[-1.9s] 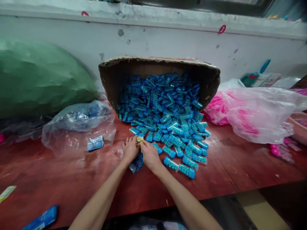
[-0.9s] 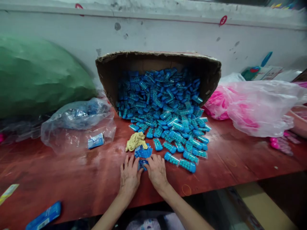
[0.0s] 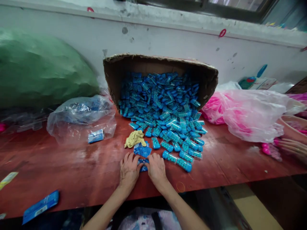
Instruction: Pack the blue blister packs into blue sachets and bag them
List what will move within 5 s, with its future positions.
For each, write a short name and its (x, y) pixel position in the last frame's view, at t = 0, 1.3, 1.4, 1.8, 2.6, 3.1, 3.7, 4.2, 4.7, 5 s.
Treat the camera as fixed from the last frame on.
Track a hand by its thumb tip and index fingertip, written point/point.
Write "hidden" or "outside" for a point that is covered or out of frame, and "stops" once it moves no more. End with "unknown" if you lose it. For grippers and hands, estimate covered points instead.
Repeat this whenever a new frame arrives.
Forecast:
blue printed sachet: (143, 162) (144, 159) (144, 160) (143, 160) (138, 162) (141, 160) (143, 158) (143, 158) (144, 158) (148, 152)
blue-capped blister pack: (155, 143) (155, 143) (155, 143) (155, 143) (157, 155) (153, 161) (154, 161) (154, 161) (153, 161) (154, 157)
left hand: (141, 162)/(140, 157) (144, 155)/(143, 163) (144, 155)/(144, 162) (141, 155)/(142, 161) (136, 158)/(138, 163) (138, 154)/(140, 162) (141, 152)/(141, 160) (141, 153)/(142, 156) (146, 155)/(145, 154) (147, 153)/(148, 154)
right hand: (148, 162)/(148, 161) (147, 155)/(148, 162) (148, 154)/(148, 161) (149, 146)/(148, 149) (156, 157)/(153, 149) (154, 166)/(147, 156) (153, 166)/(149, 155) (152, 166)/(150, 155) (151, 164)/(149, 156) (155, 162)/(150, 154)

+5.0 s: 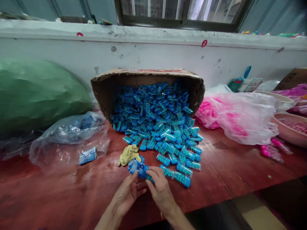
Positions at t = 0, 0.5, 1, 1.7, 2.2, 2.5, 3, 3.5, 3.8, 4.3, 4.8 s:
blue printed sachet: (141, 171) (142, 175) (142, 172) (141, 173) (140, 173) (141, 176) (142, 180) stops
blue-capped blister pack: (148, 176) (146, 176) (146, 175) (145, 175) (143, 175) (144, 179) (145, 182) (143, 182) (144, 180) (142, 183) (143, 182)
left hand: (140, 172)/(142, 172) (141, 173)/(143, 170) (145, 175)/(149, 172) (145, 174)/(149, 174) (142, 171)/(143, 171) (142, 176)/(145, 173) (143, 177)/(146, 176) (143, 175)/(145, 175) (144, 178)/(145, 177) (142, 180)/(145, 176) (145, 179)/(149, 179)
right hand: (149, 181)/(143, 173) (148, 180)/(147, 164) (147, 187)/(144, 165) (147, 183)/(143, 169) (146, 182)/(146, 170) (143, 191)/(144, 169) (145, 197)/(143, 171) (145, 193)/(143, 169) (146, 191)/(144, 170) (142, 199)/(141, 172) (145, 198)/(142, 173)

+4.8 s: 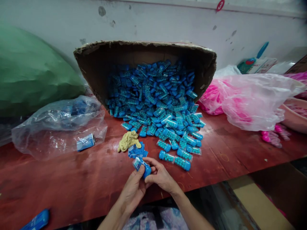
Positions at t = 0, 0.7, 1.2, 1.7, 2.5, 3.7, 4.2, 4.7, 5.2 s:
crumpled yellow rag: (129, 141) (129, 141) (129, 141) (129, 141) (131, 138) (132, 144) (137, 144) (134, 146) (134, 146)
stack of blue sachets: (137, 151) (137, 151) (137, 151) (137, 151) (133, 152) (132, 166) stops
blue printed sachet: (141, 166) (139, 166) (138, 167) (124, 170) (63, 175) stops
blue-capped blister pack: (143, 168) (141, 168) (140, 168) (126, 172) (62, 177) stops
blue printed sachet: hidden hidden hidden hidden hidden (138, 166) (137, 166) (138, 164) (137, 159)
left hand: (146, 166)/(149, 165) (144, 165)/(148, 163) (143, 166)/(145, 160) (127, 169)/(126, 165) (127, 137)/(128, 136) (133, 145)/(132, 137) (132, 147)/(131, 141) (134, 169)/(126, 161) (141, 157)/(140, 160)
right hand: (145, 182)/(142, 160) (144, 180)/(141, 160) (145, 169)/(141, 162) (136, 172)/(133, 161) (132, 172)/(130, 158) (137, 149)/(132, 140) (142, 167)/(142, 168) (144, 162)/(141, 159) (140, 155)/(141, 159)

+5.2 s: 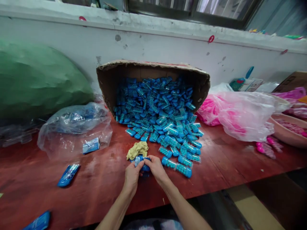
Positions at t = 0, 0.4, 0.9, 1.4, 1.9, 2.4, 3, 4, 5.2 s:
blue-capped blister pack: (169, 164) (169, 164) (166, 160) (157, 161) (157, 162) (156, 164) (154, 165) (151, 167) (147, 168)
left hand: (145, 161)/(143, 164) (146, 161)/(145, 163) (140, 164)/(140, 171) (141, 164)/(141, 170) (141, 163)/(141, 169) (139, 162)/(139, 167) (139, 161)/(139, 167) (142, 161)/(143, 162) (144, 165)/(147, 165)
right hand: (144, 159)/(144, 163) (147, 158)/(147, 165) (160, 158)/(157, 150) (158, 160)/(158, 152) (158, 162)/(160, 153) (156, 165)/(160, 158) (155, 169)/(158, 161) (150, 173)/(151, 166) (150, 171)/(148, 161)

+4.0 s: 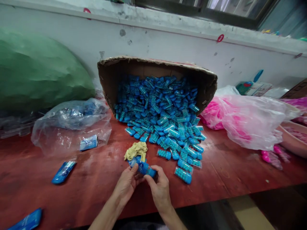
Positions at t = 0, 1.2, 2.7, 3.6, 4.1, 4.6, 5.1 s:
blue printed sachet: (141, 167) (141, 170) (124, 172) (140, 179) (145, 178) (145, 183) (143, 182)
blue-capped blister pack: (149, 171) (144, 172) (126, 174) (145, 184) (147, 184) (147, 189) (145, 185)
left hand: (139, 163)/(140, 165) (141, 168)/(144, 168) (126, 166)/(126, 173) (135, 171)/(137, 178) (148, 179)/(146, 181) (147, 187)/(149, 187) (147, 179)/(148, 182)
right hand: (147, 177)/(149, 169) (147, 175)/(146, 164) (133, 174)/(134, 168) (146, 186)/(147, 177) (149, 194)/(148, 180) (147, 203)/(151, 174) (148, 185)/(148, 173)

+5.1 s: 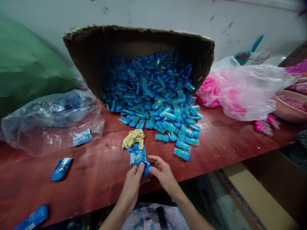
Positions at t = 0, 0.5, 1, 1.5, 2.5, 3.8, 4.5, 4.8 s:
crumpled yellow rag: (134, 139) (134, 139) (131, 132) stops
blue printed sachet: (142, 166) (68, 165) stops
blue-capped blister pack: (145, 169) (70, 164) stops
blue printed sachet: hidden (136, 157) (136, 157) (136, 157) (136, 148) (134, 152) stops
blue-capped blister pack: (162, 137) (162, 137) (162, 137) (162, 137) (162, 137) (157, 141) (151, 150) (149, 153)
left hand: (145, 163)/(148, 166) (73, 166)/(79, 164) (129, 141)/(130, 133) (129, 139)/(131, 131) (137, 146)/(138, 149) (132, 148)/(132, 155) (134, 146)/(134, 153) (133, 146)/(134, 153)
right hand: (148, 168)/(146, 158) (139, 157)/(137, 148) (134, 139)/(130, 132) (136, 136)/(132, 134) (142, 148)/(138, 142) (156, 144)/(156, 142) (148, 153)/(145, 144) (147, 157)/(142, 147)

